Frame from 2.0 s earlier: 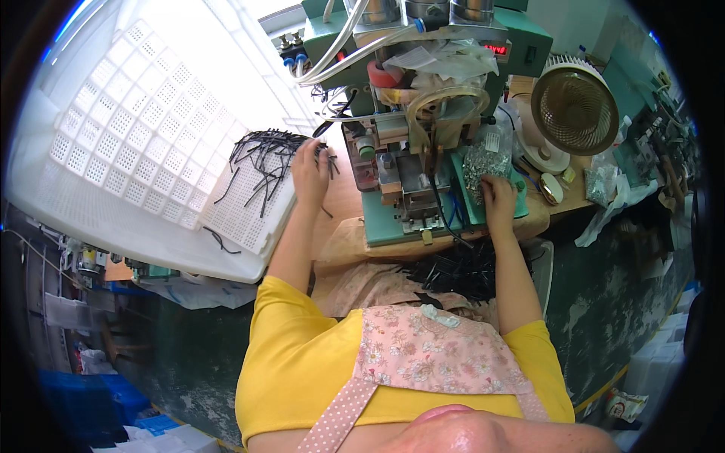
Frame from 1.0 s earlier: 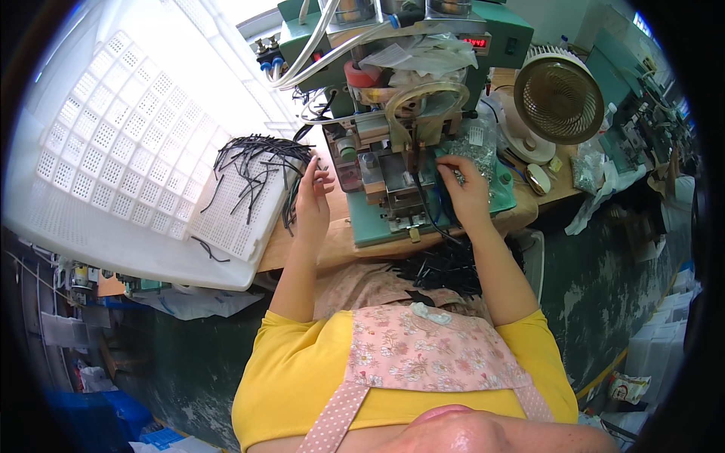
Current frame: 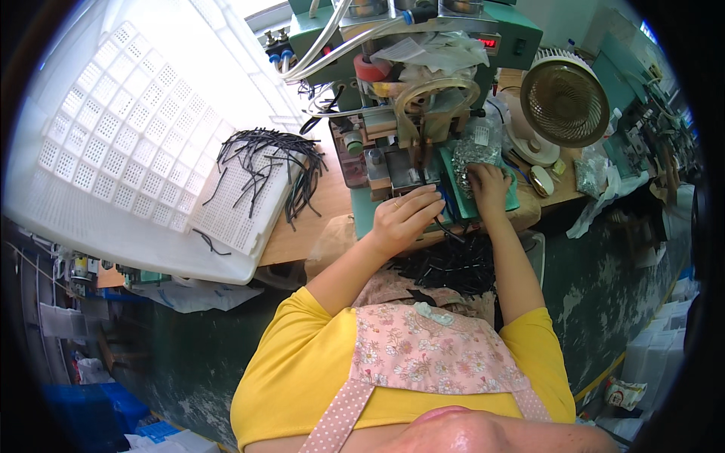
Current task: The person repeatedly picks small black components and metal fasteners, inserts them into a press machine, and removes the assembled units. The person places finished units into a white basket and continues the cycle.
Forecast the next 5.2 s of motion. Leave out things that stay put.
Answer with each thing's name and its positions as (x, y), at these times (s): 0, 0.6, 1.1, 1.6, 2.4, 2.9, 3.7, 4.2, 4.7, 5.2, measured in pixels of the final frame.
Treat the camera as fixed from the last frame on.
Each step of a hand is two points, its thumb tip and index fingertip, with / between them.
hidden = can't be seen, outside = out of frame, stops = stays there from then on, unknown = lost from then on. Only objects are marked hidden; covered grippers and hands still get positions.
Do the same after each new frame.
black plastic eyeglass temple: hidden hidden hidden (286, 165) (439, 223) (435, 210) (435, 210) hidden hidden hidden
black plastic eyeglass temple: hidden hidden hidden hidden hidden hidden (294, 161) (363, 201) (441, 222) (441, 208)
left hand: (436, 214)/(442, 203) (296, 148)/(297, 138) (300, 167)/(301, 167) (275, 157)/(276, 152) (430, 210)/(437, 196) (294, 153)/(272, 144) (291, 169)/(290, 161) (376, 194)/(381, 185) (432, 210)/(439, 199) (378, 196)/(375, 181)
right hand: (472, 177)/(471, 168) (477, 175)/(476, 167) (471, 177)/(475, 174) (426, 171)/(431, 160) (481, 179)/(482, 169) (474, 176)/(475, 171) (469, 176)/(471, 172) (423, 169)/(431, 161) (491, 172)/(495, 165) (481, 173)/(481, 166)

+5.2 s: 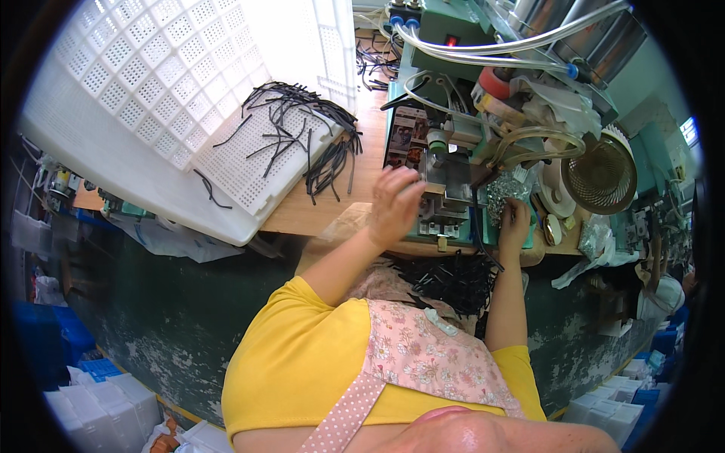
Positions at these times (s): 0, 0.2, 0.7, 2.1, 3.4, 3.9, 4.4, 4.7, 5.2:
black plastic eyeglass temple: hidden hidden hidden hidden (319, 162) (390, 188) (458, 241) (460, 237) (458, 222)
left hand: (419, 197)/(427, 183) (392, 171)/(414, 156) (338, 156)/(332, 151) (467, 227)/(482, 218) (327, 166)/(328, 167) (420, 190)/(432, 181) (464, 227)/(479, 220) (467, 228)/(481, 220) (349, 121)/(343, 114)
right hand: (506, 205)/(508, 199) (508, 205)/(508, 200) (504, 206)/(505, 200) (513, 222)/(517, 212) (498, 207)/(503, 208) (470, 186)/(478, 180) (521, 213)/(524, 207) (503, 216)/(506, 208) (499, 207)/(503, 200)

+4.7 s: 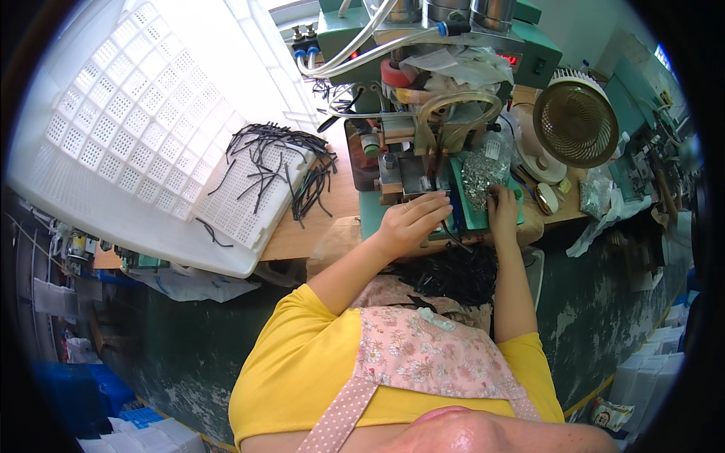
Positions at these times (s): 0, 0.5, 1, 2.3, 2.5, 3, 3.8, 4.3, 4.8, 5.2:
black plastic eyeglass temple: (446, 229) (441, 215) (441, 215) hidden hidden hidden hidden hidden hidden hidden
black plastic eyeglass temple: hidden hidden hidden (451, 230) (450, 230) (443, 217) (443, 217) (443, 217) hidden hidden
black plastic eyeglass temple: hidden hidden hidden hidden hidden hidden (319, 155) (317, 161) (443, 230) (447, 229)
left hand: (439, 219)/(449, 208) (323, 145)/(316, 140) (324, 187)/(325, 180) (437, 190)/(450, 201) (437, 189)/(451, 202) (381, 188)/(397, 208) (321, 163)/(317, 164) (322, 162)/(328, 156) (439, 218)/(449, 207) (441, 221)/(450, 208)
right hand: (489, 198)/(490, 189) (483, 190)/(484, 182) (484, 189)/(484, 184) (506, 174)/(512, 168) (508, 198)/(509, 186) (484, 187)/(482, 181) (482, 188)/(485, 184) (439, 179)/(444, 171) (499, 178)/(507, 173) (487, 208)/(487, 201)

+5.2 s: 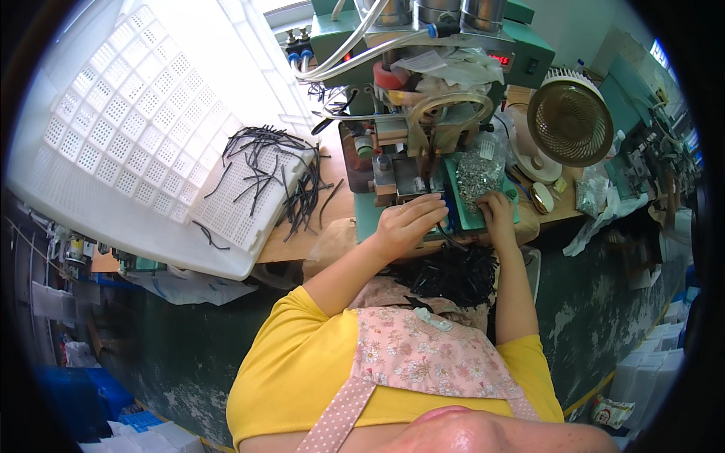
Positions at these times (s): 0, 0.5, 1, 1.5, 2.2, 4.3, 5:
black plastic eyeglass temple: (442, 230) (434, 218) (434, 218) (434, 218) hidden hidden hidden
black plastic eyeglass temple: hidden hidden (300, 149) (321, 157) (362, 151) (437, 214) (437, 214)
left hand: (435, 221)/(444, 208) (317, 161)/(311, 159) (308, 165)/(309, 165) (326, 168)/(332, 162) (359, 149)/(370, 143) (315, 180)/(306, 177) (320, 178)/(320, 177)
right hand: (482, 208)/(482, 201) (478, 190)/(480, 184) (479, 189)/(480, 185) (434, 179)/(439, 171) (426, 179)/(435, 174) (475, 187)/(479, 181) (465, 180)/(468, 174)

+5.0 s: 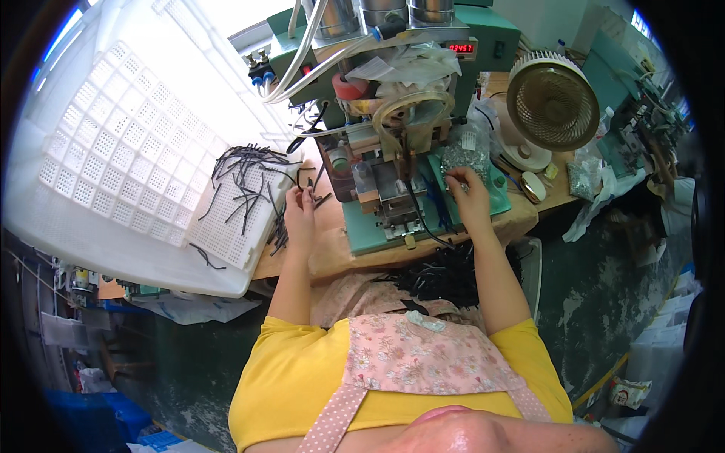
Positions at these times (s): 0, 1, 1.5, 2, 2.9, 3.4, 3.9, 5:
black plastic eyeglass temple: (300, 181) (431, 229) (428, 217) (428, 217) hidden hidden hidden hidden
black plastic eyeglass temple: hidden hidden hidden (310, 160) (421, 235) (431, 229) (422, 219) (422, 219)
left hand: (305, 192)/(305, 190) (418, 217)/(427, 207) (313, 178)/(314, 173) (309, 167)/(304, 167) (413, 219)/(423, 207) (421, 218)/(428, 208) (320, 199)/(314, 193) (298, 180)/(303, 171)
right hand: (448, 179)/(450, 172) (449, 194)/(447, 181) (463, 183)/(465, 179) (469, 181)/(473, 179) (412, 178)/(420, 169) (469, 201)/(471, 190) (465, 182)/(465, 179) (417, 180)/(420, 171)

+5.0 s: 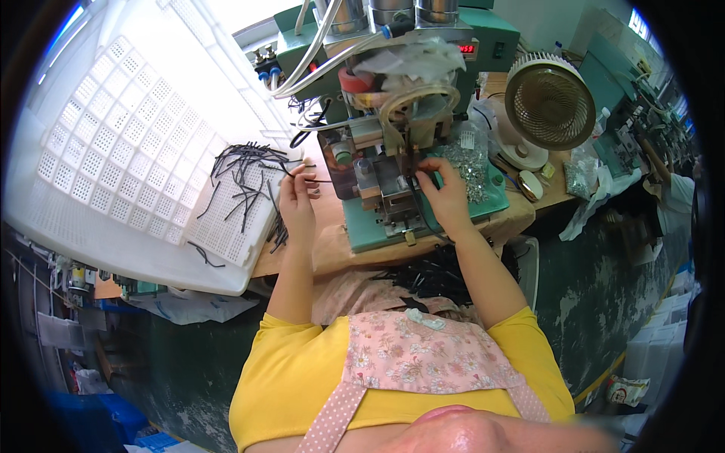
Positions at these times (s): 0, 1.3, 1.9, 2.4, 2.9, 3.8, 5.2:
black plastic eyeglass temple: (301, 178) (424, 217) (424, 217) (424, 217) hidden hidden hidden
black plastic eyeglass temple: hidden hidden (289, 175) (295, 172) (427, 219) (424, 213) hidden
left hand: (300, 177)/(305, 168) (314, 186)/(305, 183) (288, 183)/(287, 185) (300, 174)/(307, 168) (413, 208)/(426, 197) (367, 199)/(364, 187) (359, 194)/(360, 181)
right hand: (418, 177)/(420, 168) (465, 178)/(466, 173) (464, 180)/(465, 176) (419, 175)/(421, 167) (452, 166)/(459, 158) (465, 179)/(463, 175) (410, 174)/(417, 168)

